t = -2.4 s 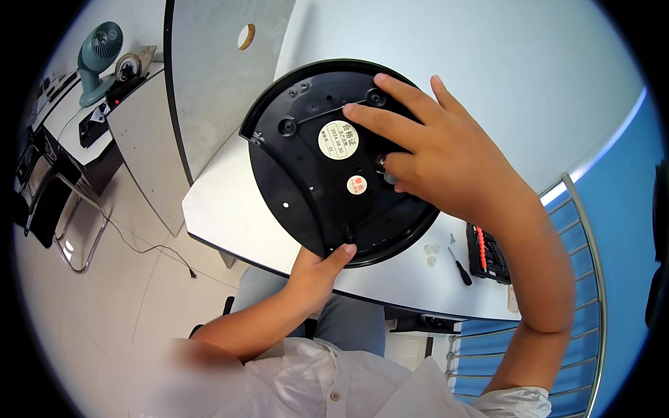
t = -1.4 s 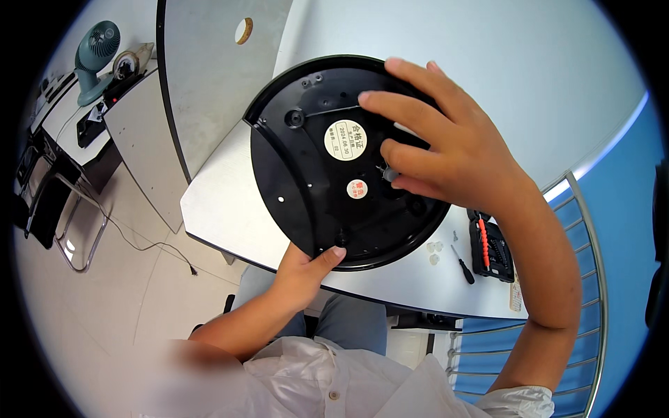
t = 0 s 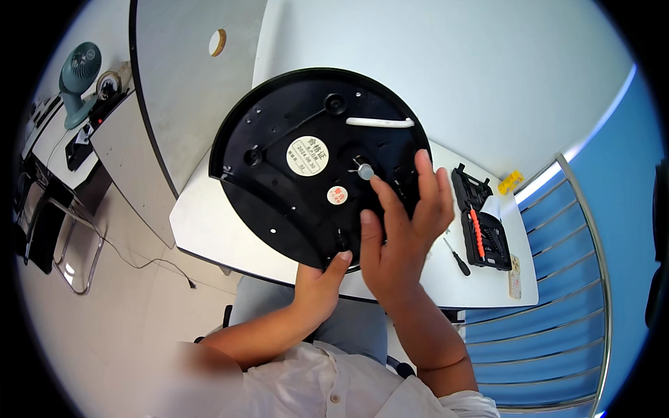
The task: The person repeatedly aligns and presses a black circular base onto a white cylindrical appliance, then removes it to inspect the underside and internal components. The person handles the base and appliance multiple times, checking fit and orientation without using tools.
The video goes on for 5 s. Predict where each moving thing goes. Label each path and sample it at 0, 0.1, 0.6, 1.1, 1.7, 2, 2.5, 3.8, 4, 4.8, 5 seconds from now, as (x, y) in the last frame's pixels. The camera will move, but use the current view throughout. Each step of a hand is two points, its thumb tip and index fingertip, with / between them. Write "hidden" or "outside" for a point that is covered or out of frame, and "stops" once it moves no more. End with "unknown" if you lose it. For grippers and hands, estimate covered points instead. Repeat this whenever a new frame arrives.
white cylindrical appliance with black round base: (322, 169) (323, 172) (308, 172) (312, 177) (314, 180) (314, 180) (314, 178) (316, 182) (320, 180) (326, 174) (325, 173)
left hand: (346, 252)/(339, 221) (344, 255)/(334, 221) (333, 251)/(323, 219) (334, 253)/(325, 220) (335, 254)/(326, 221) (337, 254)/(323, 219) (338, 252)/(321, 217) (336, 251)/(323, 219) (342, 252)/(329, 221) stops
right hand: (372, 209)/(377, 183) (368, 211)/(376, 184) (344, 227)/(359, 190) (339, 234)/(356, 192) (342, 235)/(358, 193) (347, 236)/(362, 194) (348, 232)/(364, 193) (347, 237)/(365, 196) (349, 235)/(368, 194) (367, 221)/(374, 187) (376, 217)/(372, 187)

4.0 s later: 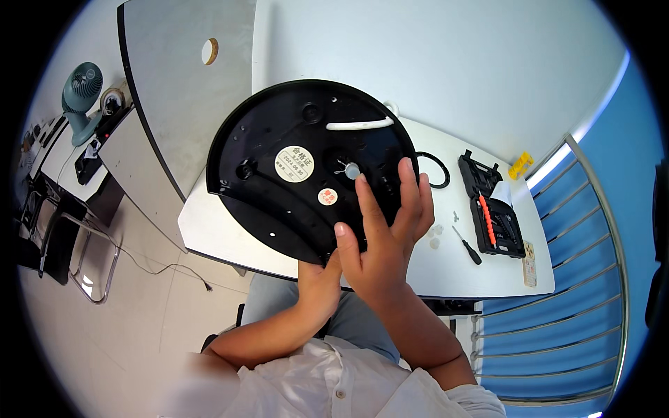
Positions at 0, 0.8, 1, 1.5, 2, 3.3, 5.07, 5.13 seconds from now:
white cylindrical appliance with black round base: (314, 172) (319, 166) (318, 166) (314, 168) (317, 167) (313, 159) stops
right hand: (344, 224)/(359, 182) (362, 210)/(366, 175) (370, 206)/(363, 175) (369, 208)/(353, 186) (370, 203)/(360, 187) (364, 174)/(354, 162) (367, 161)/(359, 133) (366, 160)/(359, 132)

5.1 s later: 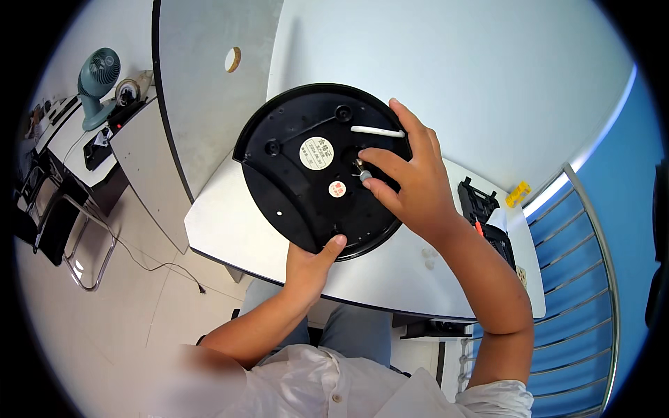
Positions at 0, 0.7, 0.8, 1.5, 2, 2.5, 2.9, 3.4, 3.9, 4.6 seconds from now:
white cylindrical appliance with black round base: (326, 171) (350, 170) (355, 164) (352, 108) (344, 101) stops
left hand: (344, 234)/(323, 207) (337, 227)/(325, 207) (330, 224)/(322, 202) (313, 62)/(299, 87) (302, 31)/(303, 63) (296, 39)/(294, 62) (290, 30)/(308, 33) (294, 34)/(316, 37) (299, 27)/(314, 32) (299, 34)/(313, 32)
right hand: (375, 181)/(371, 155) (395, 156)/(414, 119) (406, 156)/(416, 129) (423, 72)/(412, 84) (411, 65)/(404, 76) (408, 56)/(397, 62) (412, 57)/(398, 56) (413, 58)/(407, 51) (415, 47)/(404, 52) (406, 51)/(403, 58)

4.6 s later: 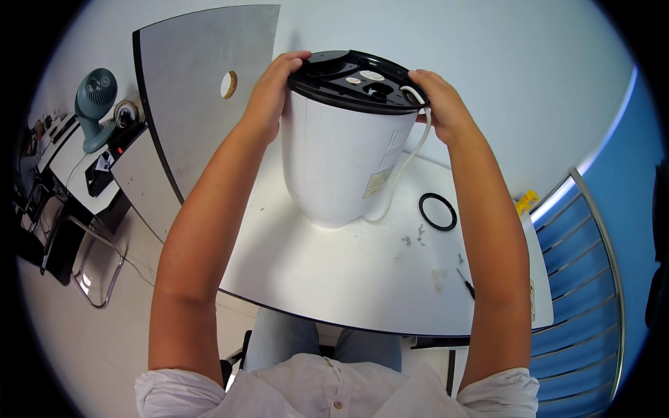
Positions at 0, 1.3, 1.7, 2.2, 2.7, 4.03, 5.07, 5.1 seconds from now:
white cylindrical appliance with black round base: (348, 132) (356, 127) (342, 172) (318, 204) (298, 222) (334, 215) (334, 224) (328, 218)
left hand: (296, 59)/(311, 55) (285, 81)/(300, 85) (251, 158)/(271, 147) (278, 262)/(290, 238) (310, 278)/(294, 246) (310, 270)/(302, 248) (301, 226)/(349, 192) (299, 227)/(347, 192)
right hand: (412, 71)/(408, 77) (429, 110)/(431, 87) (399, 213)/(429, 165) (378, 173)/(349, 131) (338, 178)/(291, 150) (384, 223)/(379, 186) (367, 277)/(378, 250) (354, 280)/(364, 252)

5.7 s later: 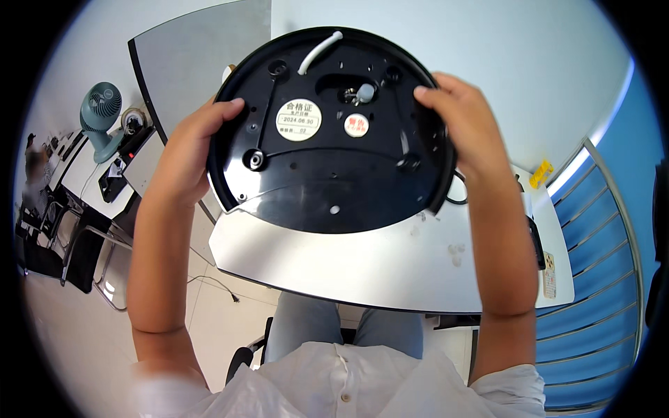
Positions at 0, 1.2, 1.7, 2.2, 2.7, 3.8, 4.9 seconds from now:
white cylindrical appliance with black round base: (331, 132) (372, 125) (346, 114) (391, 107) stops
left hand: (236, 102)/(248, 106) (301, 55)/(313, 78) (256, 87)/(285, 87) (343, 99)/(351, 78) (347, 98)/(344, 66) (399, 132)/(381, 73) unknown
right hand: (416, 92)/(405, 93) (441, 76)/(431, 87) (414, 66)/(405, 77) (441, 101)/(431, 97) (440, 104)/(432, 96) (438, 104)/(440, 92) (407, 103)/(412, 98)

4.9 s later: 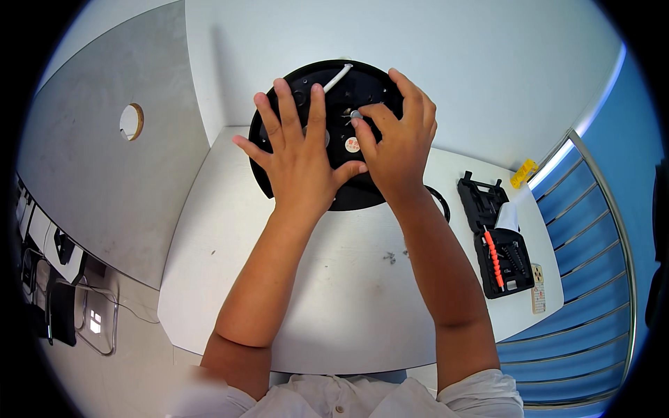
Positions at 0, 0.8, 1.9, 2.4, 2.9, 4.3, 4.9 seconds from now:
right hand: (358, 123)/(365, 115) (363, 127)/(351, 120) (361, 139)/(357, 124) (362, 146)/(360, 126) (360, 147)/(360, 127) (352, 151)/(354, 129) (354, 150)/(358, 127)

